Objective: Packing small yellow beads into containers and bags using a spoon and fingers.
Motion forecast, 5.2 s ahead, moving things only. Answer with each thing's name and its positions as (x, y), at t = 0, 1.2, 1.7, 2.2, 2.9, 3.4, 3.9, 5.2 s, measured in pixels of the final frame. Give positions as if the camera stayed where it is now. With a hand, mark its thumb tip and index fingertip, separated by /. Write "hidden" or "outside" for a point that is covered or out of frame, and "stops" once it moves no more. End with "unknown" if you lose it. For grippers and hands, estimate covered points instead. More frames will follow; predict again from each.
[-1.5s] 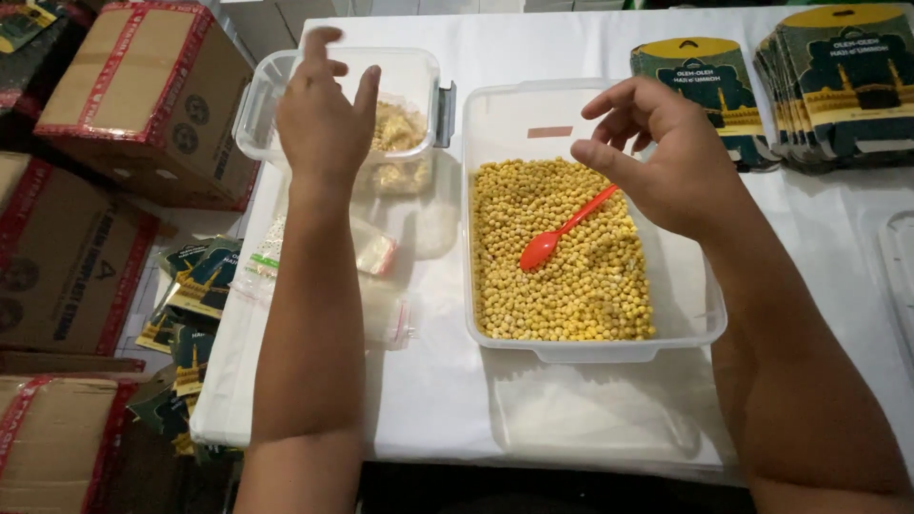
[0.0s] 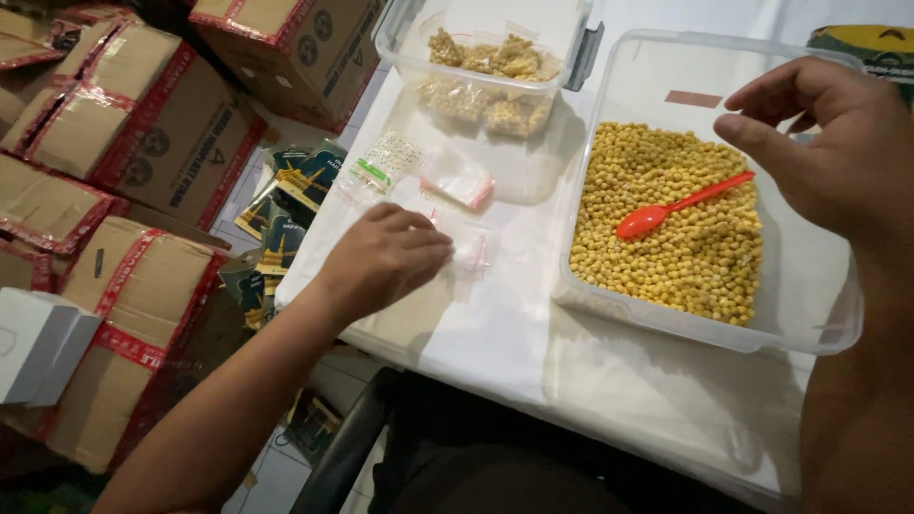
red plastic spoon: (677, 206) (677, 206) (677, 206) (677, 206) (677, 206) (677, 206) (677, 206) (683, 228)
small clear zip bag: (457, 250) (793, 89) (771, 95) (768, 114) (781, 110) (782, 116) (771, 102) (750, 42)
left hand: (447, 260)/(453, 252) (812, 86)/(789, 86) (790, 78)/(783, 83) (767, 122)/(731, 127) (762, 141)/(852, 43) (798, 133)/(839, 71) (785, 135)/(799, 71) (772, 69)/(776, 24)
right hand: (723, 117)/(736, 109) (793, 80)/(797, 97) (779, 89)/(776, 94) (780, 116)/(802, 129) (794, 105)/(786, 125) (781, 100)/(798, 132) (785, 122)/(787, 129) (701, 223)/(697, 237)

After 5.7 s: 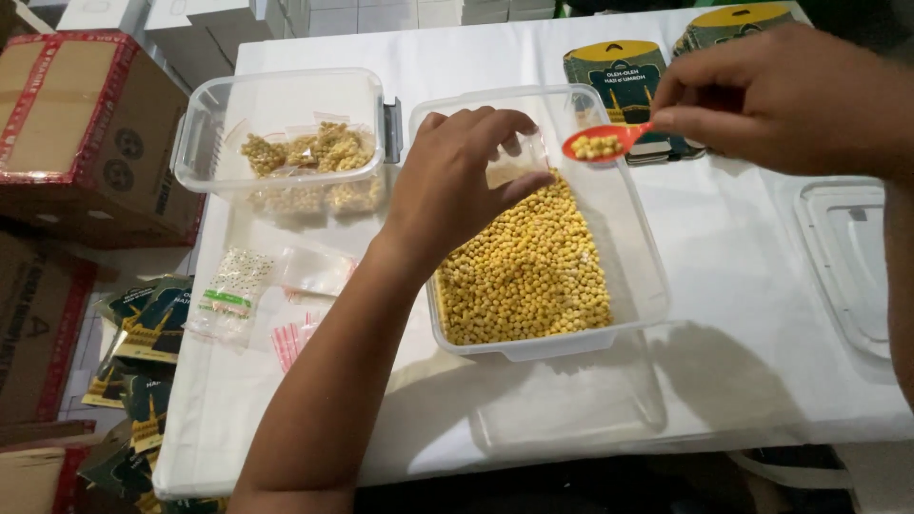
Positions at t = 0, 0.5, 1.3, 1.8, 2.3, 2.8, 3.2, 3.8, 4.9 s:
red plastic spoon: (640, 128) (627, 119) (518, 268) (560, 243) (639, 140) (631, 124) (612, 125) (519, 299) (629, 130)
small clear zip bag: (521, 157) (522, 165) (502, 118) (502, 120) (524, 160) (526, 171) (526, 172) (502, 122) (526, 168)
left hand: (552, 186)/(530, 137) (561, 191)/(539, 144) (528, 129)/(497, 104) (526, 135)/(500, 105) (554, 187)/(531, 144) (561, 194)/(532, 153) (561, 196)/(534, 150) (523, 133)/(502, 113) (561, 193)/(530, 149)
right hand: (663, 127)/(661, 126) (649, 107)/(663, 113) (543, 256)/(532, 256) (572, 238)/(582, 248) (658, 137)/(668, 134) (659, 110)/(670, 119) (641, 109)/(686, 135) (529, 293)/(539, 304) (655, 121)/(669, 117)

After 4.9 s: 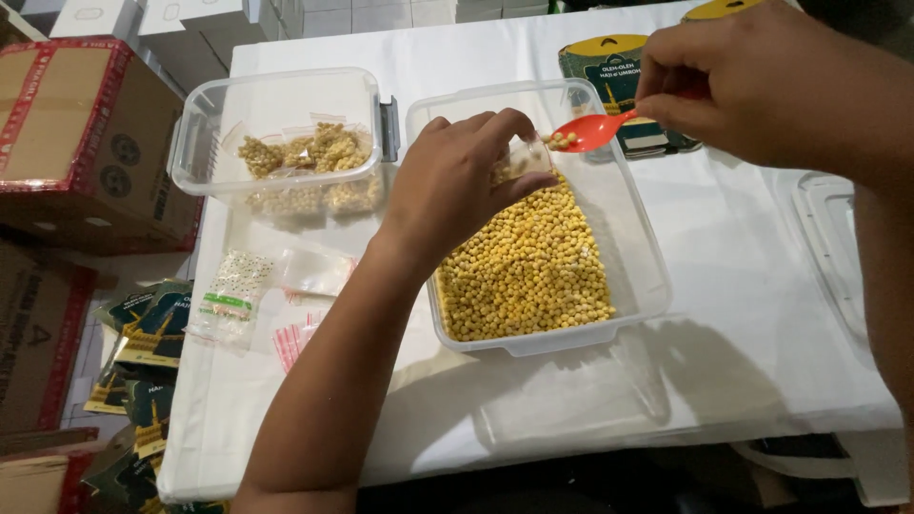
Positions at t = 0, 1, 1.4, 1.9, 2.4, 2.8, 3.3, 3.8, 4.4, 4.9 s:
red plastic spoon: (624, 119) (531, 289) (561, 233) (639, 107) (625, 112) (624, 114) (629, 98) (557, 221) (534, 275) (620, 133)
small clear zip bag: (523, 160) (500, 121) (493, 119) (518, 156) (518, 156) (521, 159) (515, 154) (504, 141) (511, 145) (512, 155)
left hand: (558, 183)/(526, 141) (521, 127)/(500, 109) (522, 128)/(501, 105) (553, 181)/(522, 135) (554, 179)/(522, 138) (552, 180)/(530, 139) (546, 171)/(523, 133) (511, 123)/(513, 110) (537, 162)/(516, 131) (540, 171)/(520, 133)
right hand: (650, 109)/(664, 105) (557, 273)/(554, 280) (572, 228)/(581, 236) (663, 97)/(673, 96) (649, 104)/(658, 101) (649, 103)/(658, 107) (658, 78)/(693, 108) (580, 212)/(583, 215) (549, 265)/(555, 272) (642, 129)/(651, 128)

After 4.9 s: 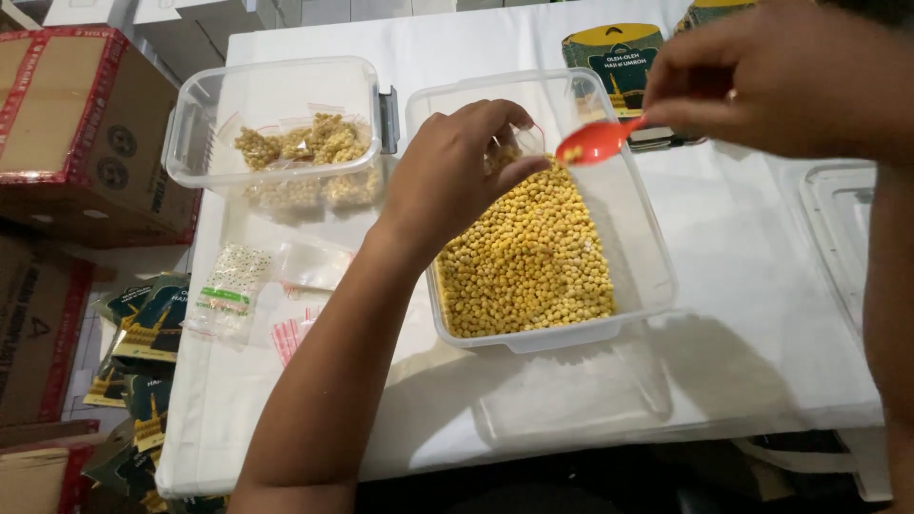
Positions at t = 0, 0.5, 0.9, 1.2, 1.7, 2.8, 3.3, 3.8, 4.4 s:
red plastic spoon: (628, 127) (572, 178) (502, 233) stops
small clear zip bag: (517, 148) (512, 148) (512, 151) (513, 149) (529, 155) (378, 61) (352, 134) hidden hidden
left hand: (546, 166)/(525, 126) (542, 163)/(512, 118) (550, 158)/(514, 101) (515, 114)/(510, 127) (522, 125)/(509, 143) (388, 65)/(345, 12) (342, 101)/(339, 123) unknown
right hand: (651, 122)/(661, 121) (594, 163)/(601, 177) (537, 129)/(541, 134) (543, 113)/(547, 125) (545, 124)/(546, 130) (535, 121)/(544, 108) (527, 140)/(532, 139) (522, 140)/(530, 139) (527, 142)/(537, 135)

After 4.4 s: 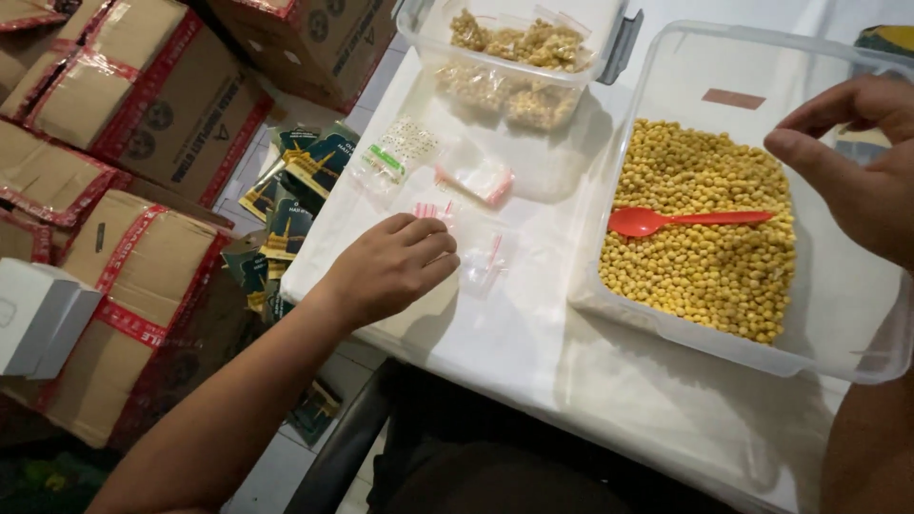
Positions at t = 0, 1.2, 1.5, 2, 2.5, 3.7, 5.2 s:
red plastic spoon: (683, 218) (683, 218) (683, 218) (683, 218) (683, 218) (683, 218) (676, 237)
small clear zip bag: (454, 251) (842, 106) (835, 108) (820, 111) (823, 101) (830, 133) (799, 90)
left hand: (443, 259)/(449, 262) (870, 82)/(846, 80) (862, 105)/(838, 105) (842, 94)/(831, 101) (828, 100)/(783, 128) (831, 157)/(896, 90) (823, 119)/(840, 56)
right hand: (777, 131)/(793, 128) (824, 107)/(829, 113) (816, 112)/(810, 120) (813, 118)/(806, 119) (830, 103)/(834, 118) (833, 105)/(854, 136) (724, 229)/(718, 238)

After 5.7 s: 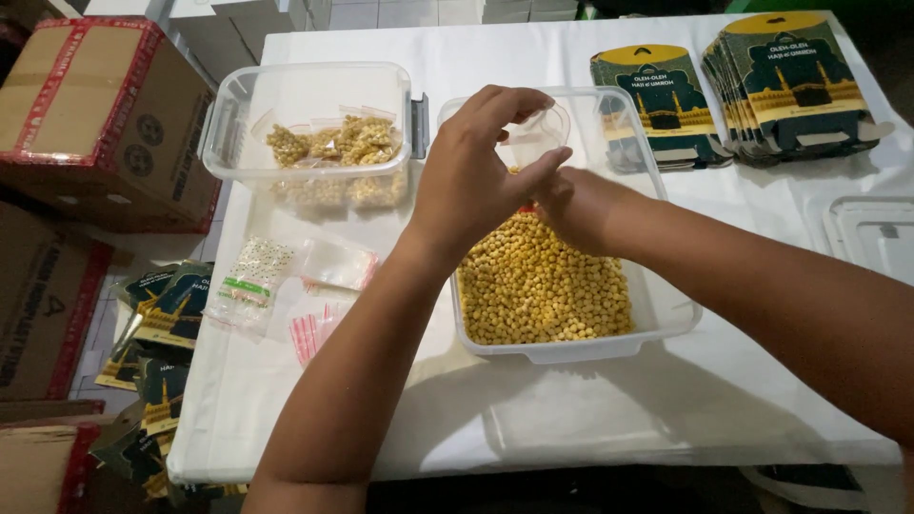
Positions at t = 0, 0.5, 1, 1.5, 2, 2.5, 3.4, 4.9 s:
red plastic spoon: (528, 208) (532, 252) (643, 185) (662, 143) (636, 163) (599, 183) (605, 122) (601, 122)
small clear zip bag: (536, 138) (536, 142) (548, 171) (555, 181) (548, 185) (528, 144) (559, 157) (542, 164)
left hand: (563, 155)/(549, 111) (565, 159)/(549, 113) (573, 189)/(565, 145) (589, 201)/(576, 158) (589, 201)/(572, 170) (545, 131)/(556, 117) (508, 132)/(523, 78) (586, 182)/(568, 144)
right hand: (548, 211)/(529, 210) (542, 249)/(550, 255) (653, 185)/(663, 194) (677, 148)/(679, 140) (655, 153)/(667, 172) (615, 181)/(613, 184) (579, 156)/(587, 164) (570, 142)/(588, 157)

